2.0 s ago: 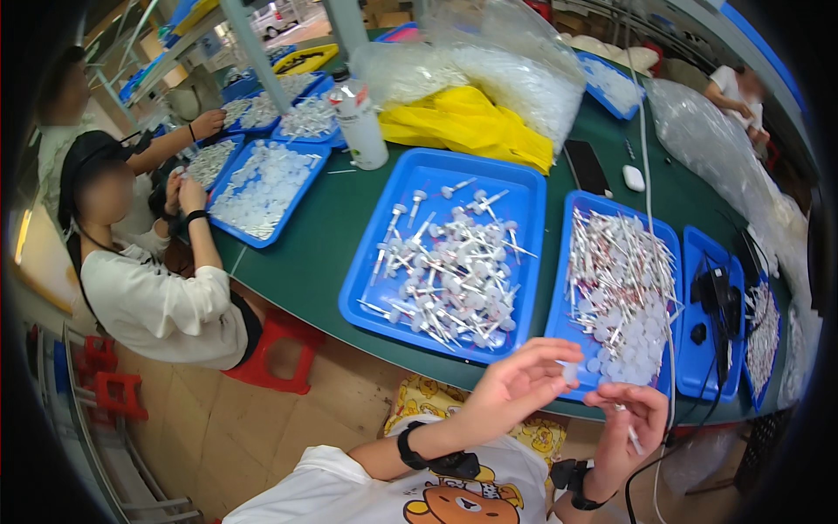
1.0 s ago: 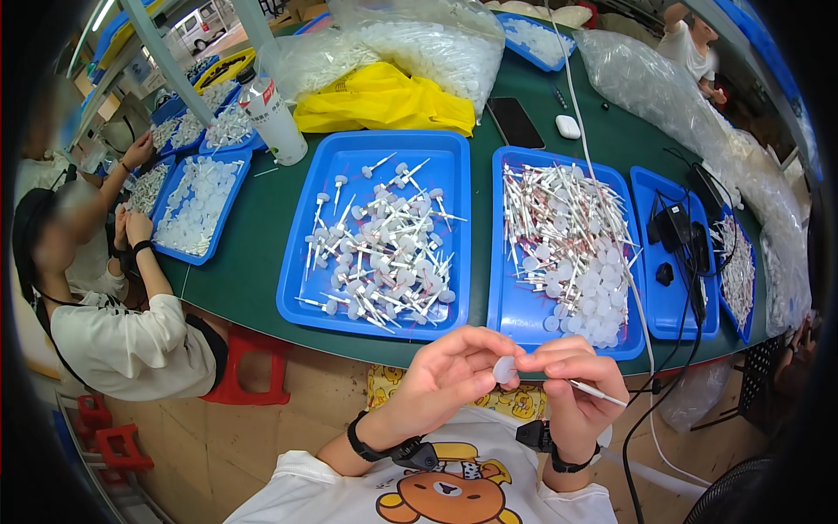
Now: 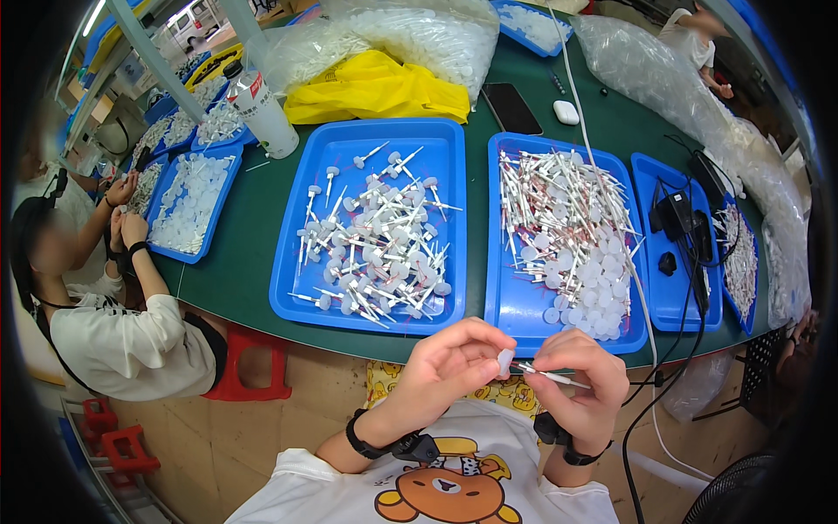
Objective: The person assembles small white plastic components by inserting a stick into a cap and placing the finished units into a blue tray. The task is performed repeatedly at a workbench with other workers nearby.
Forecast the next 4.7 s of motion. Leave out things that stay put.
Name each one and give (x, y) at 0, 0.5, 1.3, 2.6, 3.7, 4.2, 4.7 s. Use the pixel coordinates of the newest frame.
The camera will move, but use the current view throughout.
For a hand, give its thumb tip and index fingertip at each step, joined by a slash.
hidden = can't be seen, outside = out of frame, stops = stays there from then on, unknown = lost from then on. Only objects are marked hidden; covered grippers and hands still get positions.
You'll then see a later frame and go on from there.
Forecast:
round translucent white cap: (504, 362) (502, 366) (508, 387) (513, 408) (500, 412) stops
white stick with red wires: (557, 377) (525, 370) (535, 385) hidden (511, 412) stops
left hand: (493, 365)/(507, 343) (493, 382)/(502, 348) (508, 414)/(505, 369) (512, 431)/(503, 404) (489, 428)/(499, 398) (488, 423)/(501, 395) (487, 431)/(492, 396)
right hand: (523, 379)/(530, 360) (514, 377)/(526, 363) (506, 395)/(517, 375) (500, 410)/(502, 395) (510, 420)/(515, 407) (505, 419)/(509, 403) (499, 419)/(512, 400)

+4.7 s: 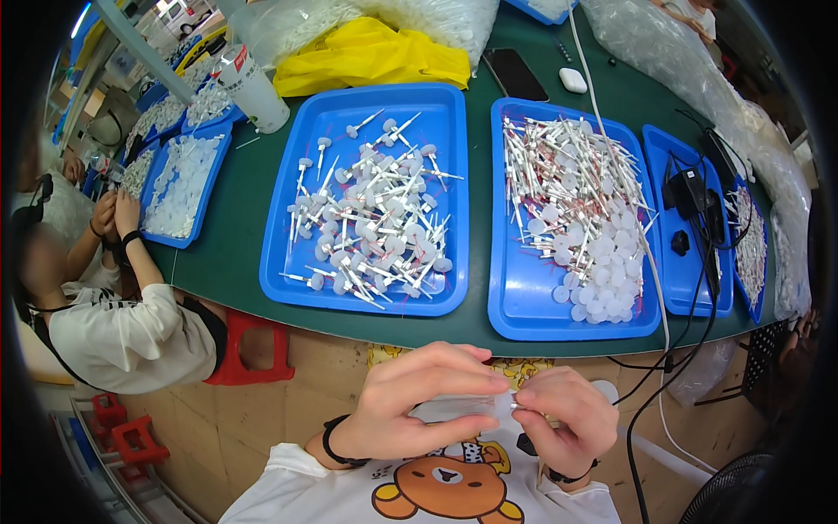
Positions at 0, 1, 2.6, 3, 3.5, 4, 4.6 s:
round translucent white cap: (503, 405) (506, 429) (489, 438) (494, 446) (510, 457) (515, 462) (505, 429)
white stick with red wires: (517, 405) hidden (505, 436) hidden hidden hidden (527, 424)
left hand: (491, 425)/(497, 389) (514, 450)/(514, 413) (493, 454)/(503, 419) (495, 463)/(504, 429) (517, 487)/(533, 442) (526, 490)/(540, 445) (510, 454)/(515, 409)
right hand: (504, 411)/(519, 392) (488, 424)/(497, 405) (490, 439)/(512, 427) (493, 440)/(502, 421) (498, 458)/(493, 441) (500, 463)/(495, 450) (498, 435)/(502, 418)

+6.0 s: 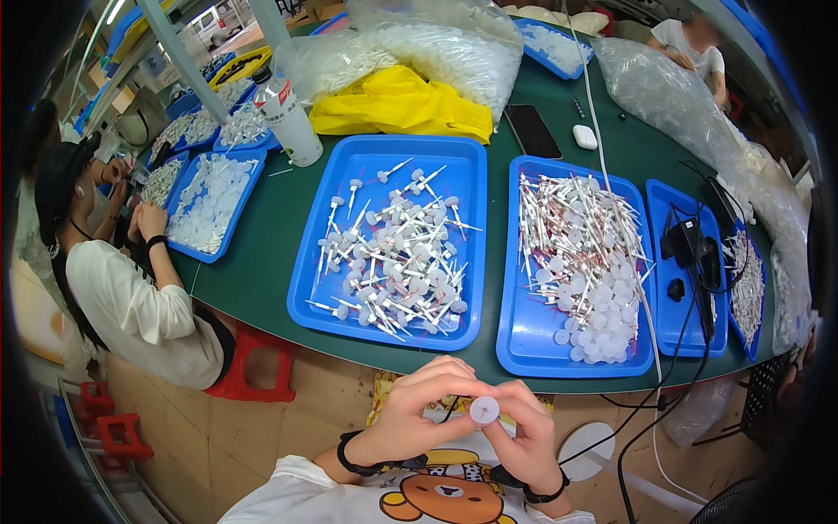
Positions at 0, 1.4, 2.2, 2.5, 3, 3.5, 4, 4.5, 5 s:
round translucent white cap: (484, 410) (479, 369) (375, 284) (371, 279) (371, 284) (190, 253) (152, 257) (161, 254) (162, 253)
white stick with red wires: hidden hidden hidden hidden hidden (210, 262) (167, 265) (175, 262) (177, 261)
left hand: (483, 421)/(491, 391) (467, 389)/(468, 370) (377, 299)/(370, 287) (370, 293)/(363, 288) (372, 294)/(363, 286) (199, 258)/(204, 251) (156, 260)/(158, 255) (164, 257)/(166, 250) (167, 255)/(170, 251)
right hand: (475, 419)/(475, 405) (476, 398)/(476, 383) (523, 390)/(523, 381) (518, 392)/(520, 381) (508, 392)/(507, 383) (513, 392)/(511, 384) stops

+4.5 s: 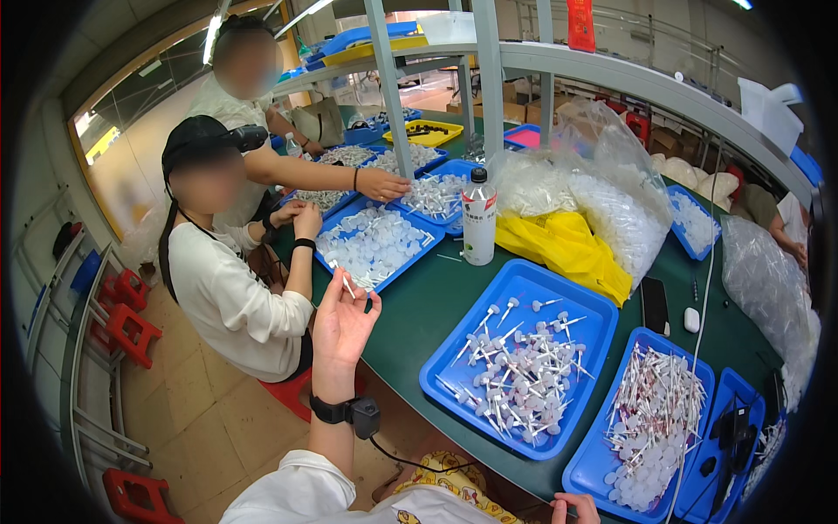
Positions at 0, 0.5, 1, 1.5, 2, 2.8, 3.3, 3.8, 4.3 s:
round translucent white cap: (342, 274) (344, 275) (427, 300) (510, 362) (593, 420) stops
white stick with red wires: (350, 287) (352, 288) (416, 308) (494, 362) (572, 411) stops
round translucent white cap: hidden hidden hidden hidden hidden (584, 467) (564, 457) (566, 469) (567, 486)
white stick with red wires: hidden hidden hidden hidden hidden hidden (600, 487) (596, 492) (579, 498)
left hand: (335, 274)/(339, 270) (339, 275)/(344, 274) (418, 319)/(416, 313) (529, 432)/(536, 409) (605, 476)/(623, 456) (589, 473)/(595, 460) (554, 457)/(569, 443) (558, 465)/(570, 457) (556, 498)/(575, 471)
right hand: (561, 504)/(561, 499) (560, 505)/(558, 500) (554, 504)/(555, 499) (560, 508)/(563, 502) (617, 484)/(626, 476) (615, 419)/(623, 422) (600, 497)/(615, 480) (597, 503)/(611, 486) (582, 520)/(594, 499)

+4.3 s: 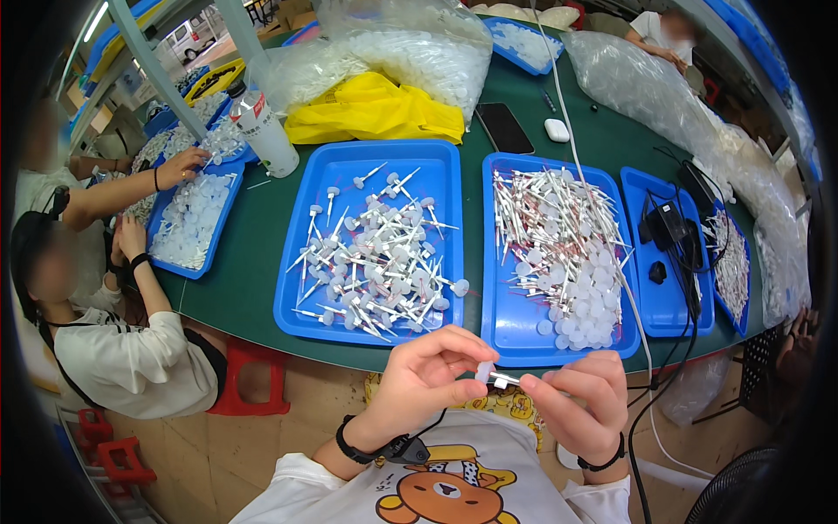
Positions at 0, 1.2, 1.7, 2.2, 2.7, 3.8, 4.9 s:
round translucent white cap: (484, 373) (488, 400) (477, 381) hidden hidden hidden hidden
white stick with red wires: (511, 380) (510, 400) (501, 378) hidden hidden hidden hidden
round translucent white cap: hidden hidden hidden hidden hidden (528, 319) (522, 371)
white stick with red wires: hidden hidden hidden hidden hidden (587, 268) (591, 374)
left hand: (480, 393)/(484, 352) (488, 421)/(490, 384) (482, 393)/(477, 368) (395, 295)/(376, 260) (528, 307)/(529, 280) (526, 326)/(525, 309) (517, 387)/(525, 353)
right hand: (535, 401)/(528, 378) (503, 408)/(515, 392) (498, 382)/(502, 370) (553, 319)/(559, 299) (525, 228)/(532, 224) (592, 273)/(594, 262) (564, 377)/(581, 362)

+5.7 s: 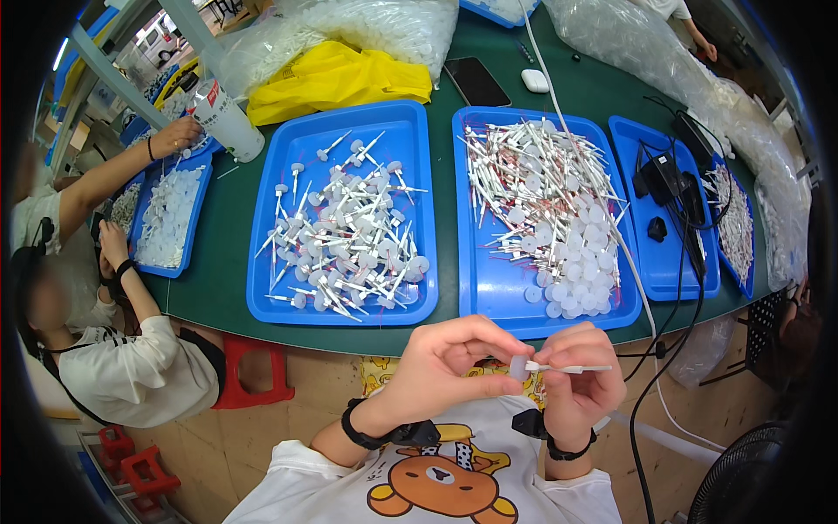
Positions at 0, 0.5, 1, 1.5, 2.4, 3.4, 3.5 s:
round translucent white cap: (519, 368) (513, 373) (515, 378) (445, 317) hidden hidden hidden
white stick with red wires: (568, 368) (562, 376) (562, 374) (457, 302) hidden hidden hidden
round translucent white cap: hidden hidden hidden hidden (535, 294) (509, 307) (503, 305)
left hand: (510, 395)/(517, 349) (498, 394)/(513, 357) (509, 395)/(512, 362) (453, 330)/(445, 299) (516, 318)/(518, 295) (509, 316)/(511, 287) (506, 316)/(506, 285)
right hand: (528, 371)/(548, 358) (525, 375)/(538, 365) (526, 376)/(534, 366) (556, 324)/(574, 290) (601, 282)/(601, 272) (516, 232)/(513, 228) (516, 232)/(513, 229)

